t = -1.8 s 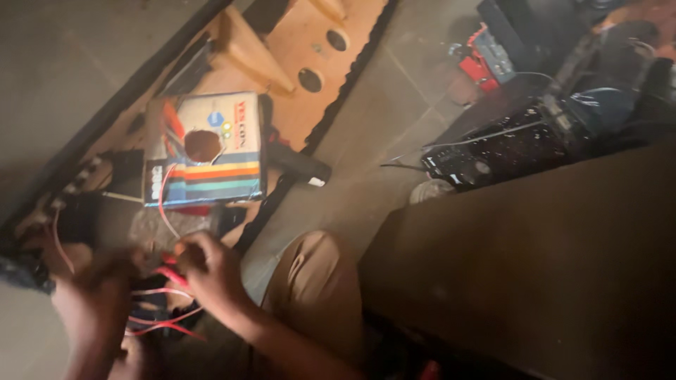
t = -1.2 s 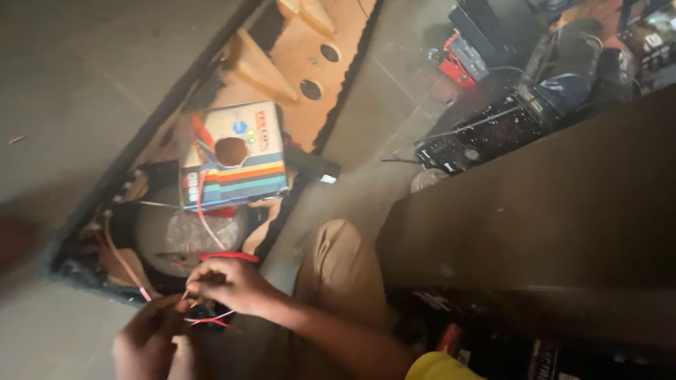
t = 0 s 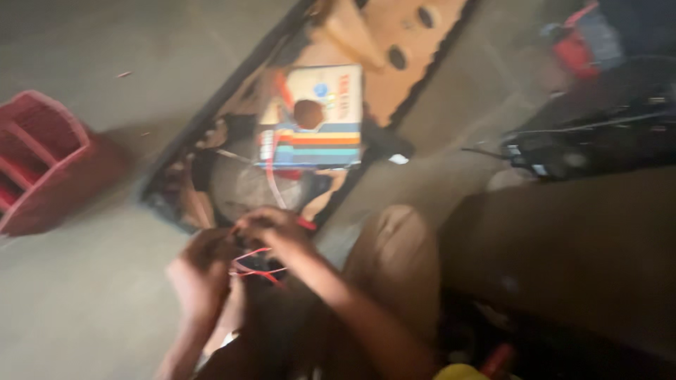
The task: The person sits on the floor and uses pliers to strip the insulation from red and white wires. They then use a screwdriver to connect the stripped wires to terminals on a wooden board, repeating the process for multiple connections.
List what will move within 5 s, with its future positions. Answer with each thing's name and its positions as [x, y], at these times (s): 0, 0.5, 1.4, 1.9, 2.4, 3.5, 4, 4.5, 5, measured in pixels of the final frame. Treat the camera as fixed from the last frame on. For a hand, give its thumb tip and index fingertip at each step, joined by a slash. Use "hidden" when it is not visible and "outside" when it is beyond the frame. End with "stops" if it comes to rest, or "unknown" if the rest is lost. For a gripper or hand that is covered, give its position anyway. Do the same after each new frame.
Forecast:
red-handled screwdriver: [259, 165] [259, 165] [259, 165] [259, 165] [259, 165] [259, 165] [298, 193] [252, 178] [242, 178]
clear plastic bag: [254, 190] [254, 190] [254, 190] [254, 190] [254, 190] [254, 190] [275, 193] [299, 193] [299, 193]
long red and white wire: [277, 195] [268, 191] [247, 231] [243, 227] [243, 224] [236, 222] stops
left hand: [219, 242]/[220, 230] [240, 230]/[238, 223] [190, 167]/[189, 164] [186, 156]/[186, 159] [188, 150]/[186, 153] [200, 153]/[166, 114] [196, 150]/[175, 111] [197, 152]/[170, 116] [190, 150]/[162, 119]
right hand: [240, 225]/[239, 224] [251, 213]/[253, 212] [257, 199]/[256, 198] [250, 200]/[250, 200] [250, 201]/[249, 203] [285, 187]/[290, 168] [326, 200]/[328, 186] [274, 190]/[277, 182] [264, 192]/[263, 185]

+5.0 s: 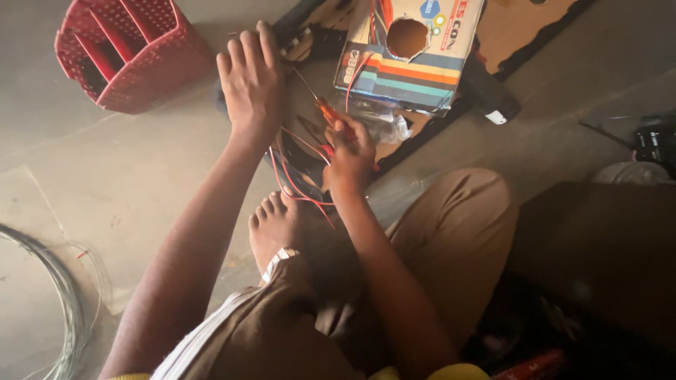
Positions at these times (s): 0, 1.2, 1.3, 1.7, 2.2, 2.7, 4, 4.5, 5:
red-handled screwdriver: [320, 102] [325, 98] [324, 95] [324, 93] [322, 93] [325, 91] [328, 87] [323, 90] [322, 91]
right hand: [337, 123]/[337, 117] [341, 111]/[345, 109] [342, 112]/[347, 107] [344, 105]/[347, 102] [346, 103]/[350, 103] [342, 104]/[352, 98] [349, 97]/[352, 101] [328, 102]/[340, 108] [328, 92]/[333, 103]

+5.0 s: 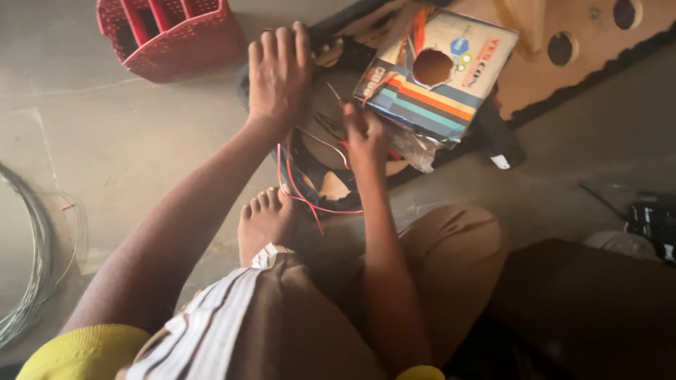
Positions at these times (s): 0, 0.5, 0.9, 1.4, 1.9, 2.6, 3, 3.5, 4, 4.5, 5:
right hand: [348, 106]/[350, 118] [342, 118]/[349, 126] [341, 117]/[349, 129] [335, 119]/[342, 127] [335, 119]/[345, 130] [343, 115]/[347, 123] [339, 115]/[343, 109] stops

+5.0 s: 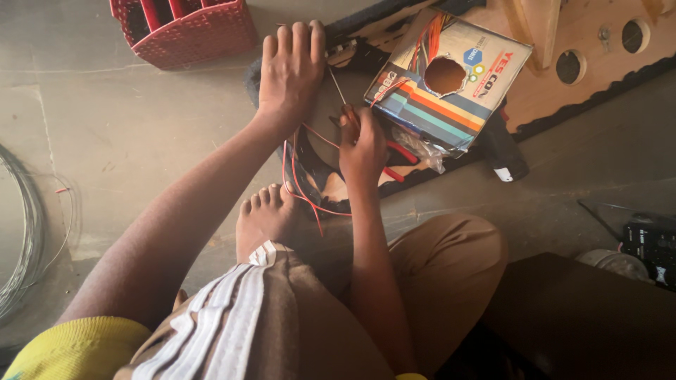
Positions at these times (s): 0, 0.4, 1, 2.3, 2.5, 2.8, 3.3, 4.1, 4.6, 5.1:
red-handled screwdriver: [345, 106] [347, 106] [345, 105] [342, 100] [340, 101] [342, 104] [409, 77] [523, 91] [542, 102] [437, 78]
striped cardboard wire box: [448, 81] [448, 81] [448, 81] [448, 81] [448, 81] [448, 81] [452, 82] [529, 103] [544, 112] [545, 126]
long red and white wire: [324, 138] [324, 138] [324, 138] [324, 138] [324, 138] [324, 138] [324, 138] [324, 138] [324, 138] [378, 118]
left hand: [309, 59]/[309, 18] [310, 58]/[310, 18] [309, 59]/[310, 18] [320, 78]/[309, 34] [320, 75]/[308, 33] [318, 76]/[310, 33] [319, 73]/[325, 28] [315, 73]/[317, 29] [327, 79]/[313, 29] [356, 154]/[364, 119]
right hand: [344, 118]/[350, 112] [343, 118]/[350, 111] [344, 117]/[349, 111] [344, 104]/[353, 119] [344, 101]/[349, 123] [349, 103]/[342, 118] [385, 103]/[411, 102] [490, 127]/[524, 109] [525, 118]/[554, 110] [446, 97]/[463, 77]

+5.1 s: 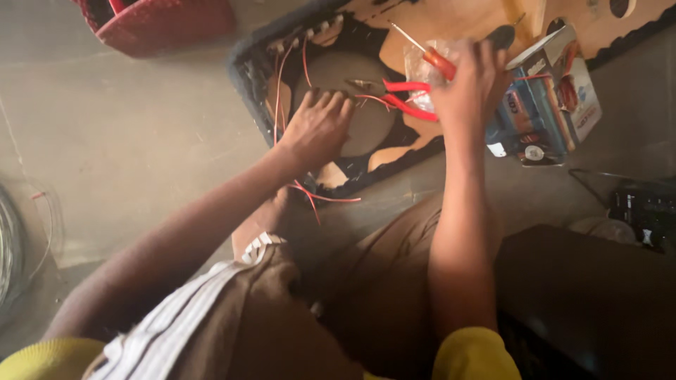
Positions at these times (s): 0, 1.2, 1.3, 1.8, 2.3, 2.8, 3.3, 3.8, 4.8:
red-handled screwdriver: [427, 52] [433, 28] [433, 28] [433, 28] [433, 28] [433, 28] [433, 28] hidden hidden
striped cardboard wire box: [549, 95] [549, 95] [549, 95] [549, 95] [549, 95] [549, 95] [537, 103] [537, 104] [564, 119]
long red and white wire: [370, 98] [387, 123] [390, 122] [379, 131] [422, 134] [426, 123] [443, 122] [448, 123] [484, 111]
left hand: [346, 137]/[353, 99] [352, 141]/[348, 136] [353, 140]/[348, 135] [330, 144]/[334, 135] [330, 157]/[330, 141] [329, 156]/[332, 137] [337, 150]/[343, 129] [365, 142]/[366, 108] [441, 115]/[438, 80]
right hand: [436, 72]/[453, 50] [438, 66]/[446, 61] [432, 69]/[442, 69] [413, 83]/[422, 95] [562, 102]/[565, 99] [542, 88]/[546, 84] [577, 83]/[572, 79] [589, 81]/[587, 77] [508, 121]/[560, 96]

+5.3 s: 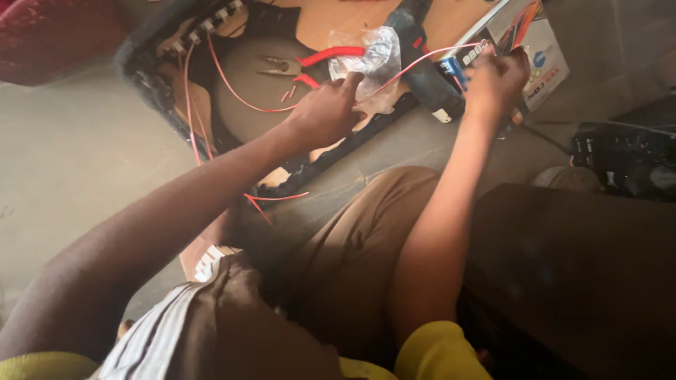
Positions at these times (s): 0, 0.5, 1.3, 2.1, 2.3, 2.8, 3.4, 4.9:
long red and white wire: [386, 84] [397, 96] [345, 96] [326, 157] [349, 165] [348, 187] [318, 181] [304, 180]
short red and white wire: [193, 137] [193, 137] [193, 137] [193, 137] [193, 137] [237, 175] [211, 139] [165, 165]
left hand: [360, 116]/[355, 84] [363, 113]/[359, 107] [335, 120]/[325, 114] [243, 141]/[234, 117] [242, 88]/[192, 51] [232, 89]/[197, 54] [212, 135]/[225, 140] [196, 173]/[207, 180]
right hand: [480, 52]/[486, 50] [514, 34]/[488, 49] [375, 32]/[357, 62] [359, 50]/[355, 80] [377, 89]/[372, 114] [364, 126]/[362, 146] [383, 102]/[386, 131] [326, 91]/[324, 58]

